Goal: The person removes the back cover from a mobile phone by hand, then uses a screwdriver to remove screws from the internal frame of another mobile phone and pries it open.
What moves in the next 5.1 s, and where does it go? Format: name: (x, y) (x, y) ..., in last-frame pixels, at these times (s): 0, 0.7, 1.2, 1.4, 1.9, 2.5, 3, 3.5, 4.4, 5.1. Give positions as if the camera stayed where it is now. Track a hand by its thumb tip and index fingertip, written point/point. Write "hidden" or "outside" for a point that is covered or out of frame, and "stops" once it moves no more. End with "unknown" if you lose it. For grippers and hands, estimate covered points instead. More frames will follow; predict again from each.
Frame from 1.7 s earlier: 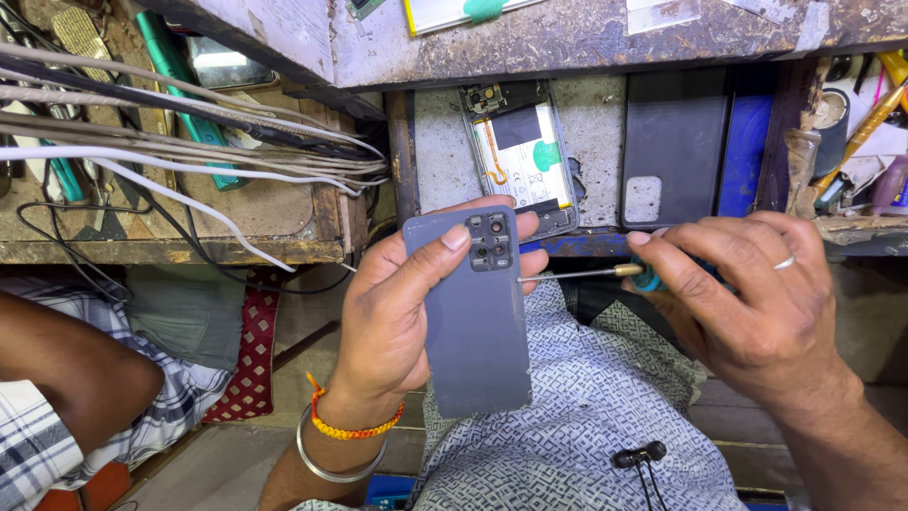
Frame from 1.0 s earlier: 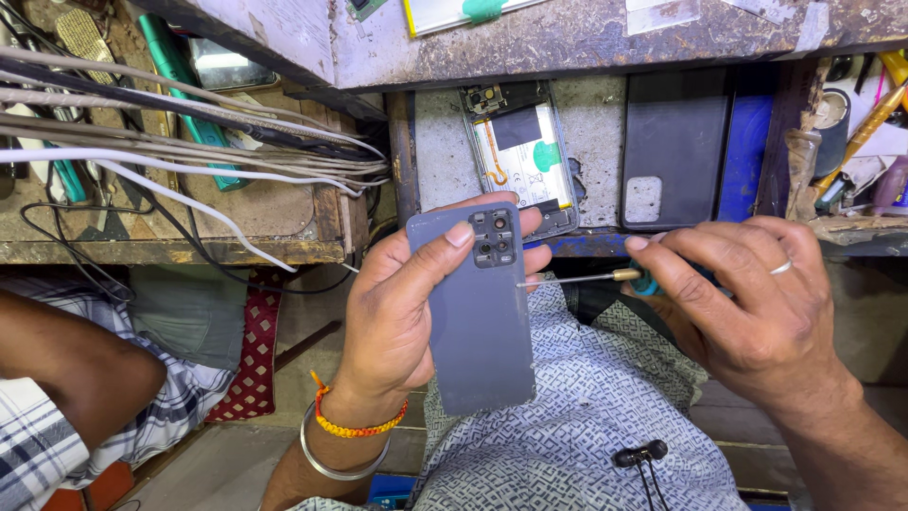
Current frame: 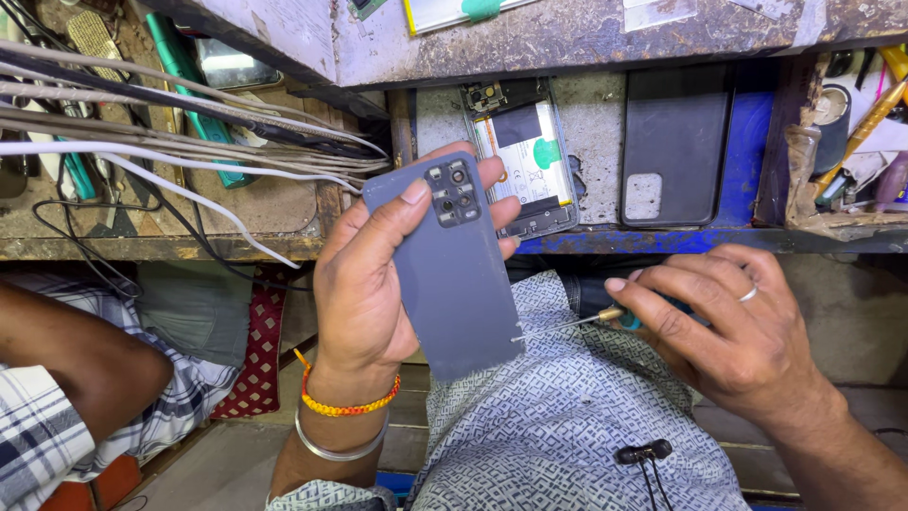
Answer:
blue-grey phone back cover: (445, 267) (468, 200) (463, 192) (482, 189) (466, 175) (418, 183) (405, 223) (394, 249) (393, 247) (411, 246)
blue electric screwdriver tool: (634, 315) (584, 299) (683, 281) (676, 288) (654, 302) (634, 303) (626, 311) (615, 327) (603, 347) (609, 334)
left hand: (414, 190)/(463, 152) (506, 261)/(532, 209) (494, 276)/(534, 229) (505, 271)/(547, 228) (494, 257)/(532, 210) (471, 256)/(494, 194) (448, 315)/(476, 176) (438, 313)/(458, 203) (377, 320)/(446, 200) (369, 305)/(456, 199)
right hand: (635, 320)/(618, 284) (544, 315)/(561, 269) (640, 285)/(669, 235) (644, 284)/(663, 241) (646, 309)/(638, 256) (597, 305)/(622, 261) (587, 306)/(613, 265) (584, 325)/(603, 277) (577, 343)/(593, 299) (570, 333)/(597, 282)

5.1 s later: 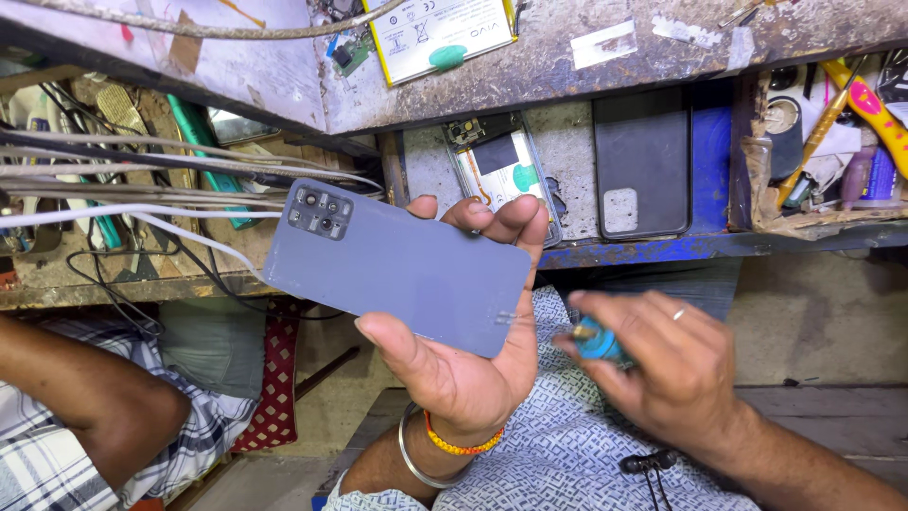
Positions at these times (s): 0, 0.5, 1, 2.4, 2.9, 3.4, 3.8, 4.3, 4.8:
blue-grey phone back cover: (397, 271) (387, 264) (384, 261) (712, 134) (578, 150) (513, 181) (488, 180) (518, 191) (538, 196)
blue electric screwdriver tool: (599, 341) (596, 341) (594, 345) (698, 274) (683, 289) (632, 303) (606, 325) (616, 320) (616, 323)
left hand: (360, 328)/(437, 225) (367, 318)/(433, 220) (353, 343)/(433, 229) (640, 193)/(614, 87) (540, 217)/(529, 209) (480, 249)/(512, 179) (411, 252)/(510, 195) (391, 268)/(522, 194) (393, 265)/(542, 194)
right hand: (563, 342)/(583, 291) (565, 350)/(576, 303) (565, 353)/(574, 306) (649, 292)/(676, 240) (633, 299)/(668, 251) (597, 317)/(621, 263) (578, 338)/(592, 283) (594, 339)/(598, 267) (609, 338)/(601, 285)

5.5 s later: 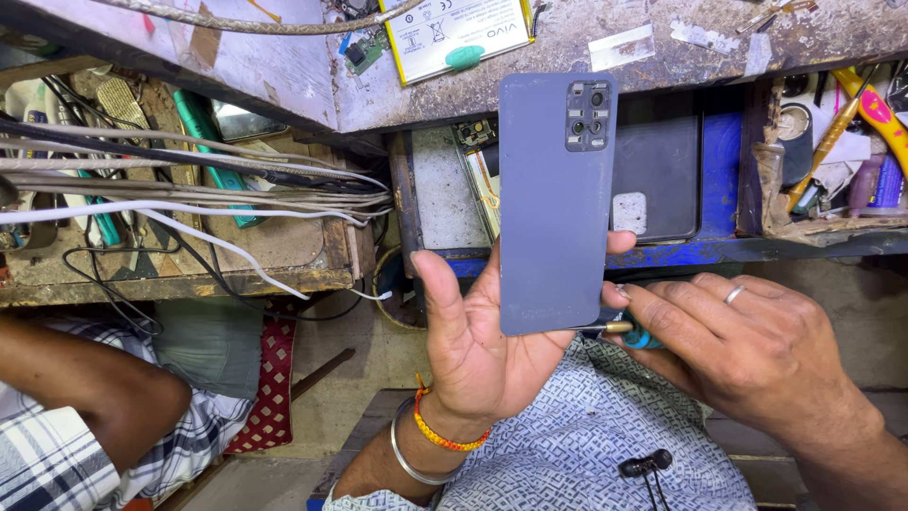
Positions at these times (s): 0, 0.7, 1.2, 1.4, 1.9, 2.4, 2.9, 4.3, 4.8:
blue-grey phone back cover: (555, 204) (586, 221) (581, 225) (587, 227) (595, 238) (602, 243) (619, 259) (595, 278) (589, 278)
blue electric screwdriver tool: (640, 332) (650, 311) (643, 311) (660, 294) (659, 298) (659, 307) (697, 273) (680, 288) (693, 279)
left hand: (412, 261)/(558, 207) (447, 302)/(592, 249) (450, 296)/(590, 255) (453, 298)/(592, 258) (462, 305)/(588, 240) (459, 305)/(592, 239) (478, 302)/(611, 251) (561, 393)/(575, 243) (556, 397)/(567, 243)
right hand: (631, 349)/(618, 293) (632, 323)/(641, 264) (625, 327)/(635, 266) (628, 308)/(661, 246) (632, 316)/(657, 249) (643, 327)/(649, 262) (664, 286)/(702, 223) (660, 304)/(685, 239) (658, 285)/(694, 231)

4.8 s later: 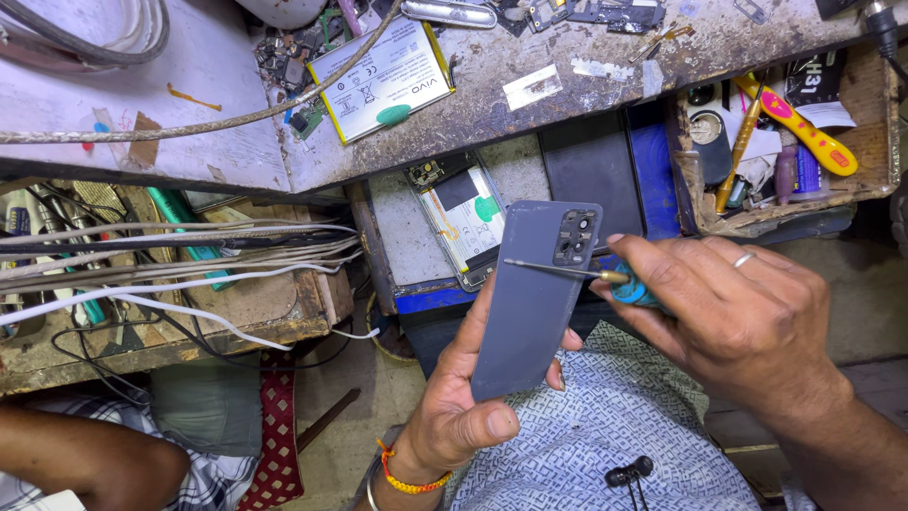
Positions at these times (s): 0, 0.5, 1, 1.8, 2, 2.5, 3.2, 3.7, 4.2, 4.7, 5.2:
blue-grey phone back cover: (533, 299) (535, 301) (538, 299) (541, 300) (551, 307) (533, 314) (511, 318) (462, 313) (473, 267) (491, 276) (443, 272)
blue electric screwdriver tool: (633, 285) (630, 291) (628, 295) (665, 338) (757, 237) (656, 280) (655, 265) (628, 277) (641, 337) (580, 312) (626, 310)
left hand: (507, 419)/(516, 267) (511, 418)/(518, 265) (510, 420)/(518, 265) (507, 418)/(519, 262) (461, 388)/(534, 270) (507, 316)/(494, 297) (470, 294)/(460, 299) (512, 367)/(366, 266) (387, 268)/(506, 198) (423, 274)/(536, 227) (380, 278)/(501, 210)
right hand: (605, 295)/(624, 241) (606, 301)/(623, 243) (612, 309)/(622, 249) (614, 361)/(618, 280) (673, 269)/(717, 188) (605, 310)/(620, 264) (602, 285)/(616, 242) (597, 269)/(601, 250) (602, 341)/(625, 284) (577, 318)/(563, 268) (587, 339)/(585, 289)

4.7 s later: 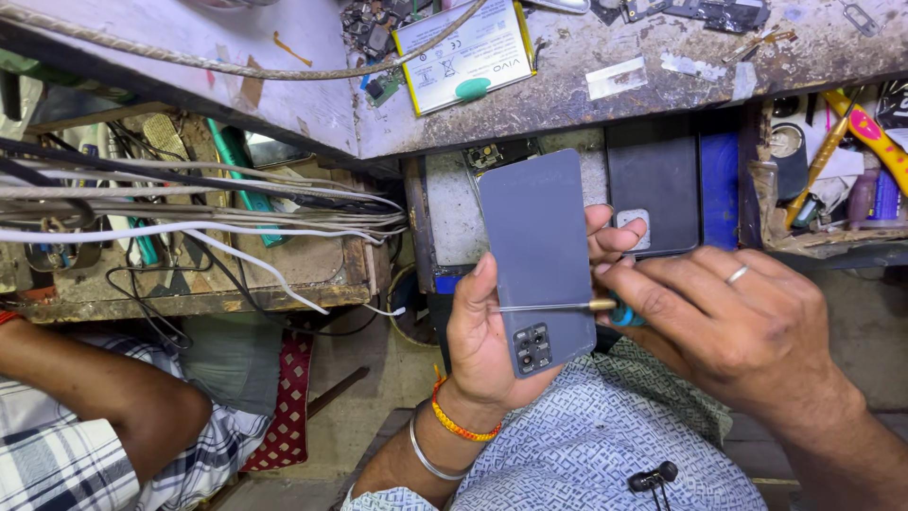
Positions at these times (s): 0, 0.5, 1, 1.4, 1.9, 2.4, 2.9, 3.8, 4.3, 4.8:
blue-grey phone back cover: (538, 264) (491, 254) (462, 239) (455, 252) (655, 294) (676, 170) (648, 172) stops
blue electric screwdriver tool: (624, 309) (674, 313) (661, 320) (678, 343) (887, 316) (858, 324) (689, 406) (832, 374) (673, 341) (696, 376)
opened phone with exposed battery: (497, 156) (497, 156) (497, 156) (497, 156) (497, 156) (497, 156) (497, 156) (497, 156) (510, 187) (506, 217)
left hand: (482, 250)/(595, 219) (440, 248)/(562, 199) (381, 249)/(507, 186) (375, 267)/(505, 185) (610, 291)/(701, 276) (668, 196)/(637, 116) (571, 408)/(589, 372) (374, 402)/(375, 381) (556, 203)/(462, 165) (525, 275)/(446, 190)
right hand: (618, 316)/(614, 264) (627, 337)/(636, 287) (645, 334)/(642, 280) (646, 366)/(654, 312) (829, 327)/(870, 279) (810, 343)/(847, 275) (690, 443)/(660, 372) (809, 422)/(778, 340) (644, 376)/(648, 316) (674, 414)/(667, 347)

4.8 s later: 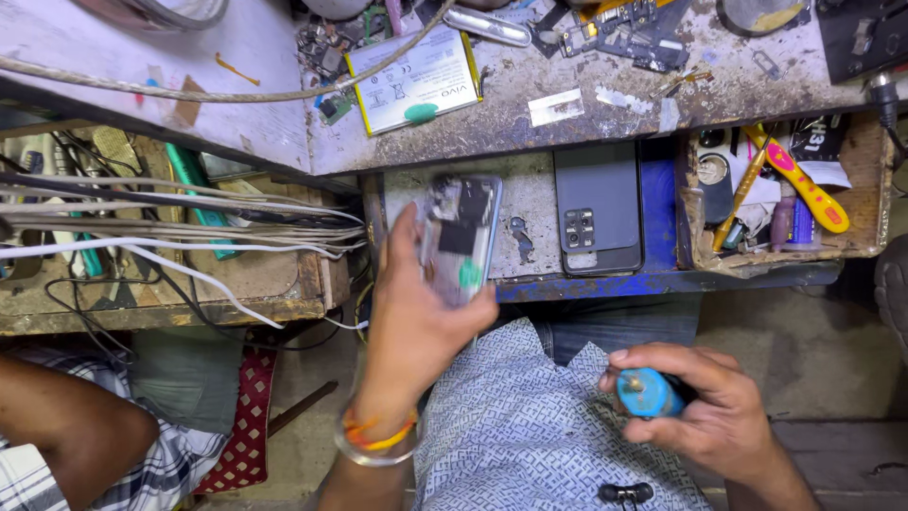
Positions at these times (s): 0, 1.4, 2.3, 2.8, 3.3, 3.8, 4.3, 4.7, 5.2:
blue electric screwdriver tool: (648, 392) (624, 322) (633, 314) (618, 317) (646, 312) (641, 315) (634, 320) (632, 324) (666, 302)
opened phone with exposed battery: (460, 238) (491, 395) (505, 409) (505, 409) (494, 405) (496, 405) (502, 407) (506, 412) (484, 399)
left hand: (484, 294)/(406, 210) (488, 393)/(515, 291) (515, 392)/(534, 320) (523, 386)/(538, 323) (508, 386)/(527, 299) (510, 394)/(530, 302) (521, 395)/(536, 312) (531, 397)/(541, 329) (498, 388)/(526, 295)
right hand: (627, 430)/(621, 363) (620, 335)/(613, 281) (631, 333)/(613, 274) (630, 341)/(606, 281) (655, 337)/(623, 273) (647, 337)/(620, 279) (643, 345)/(620, 286) (641, 348)/(615, 284) (669, 336)/(644, 275)

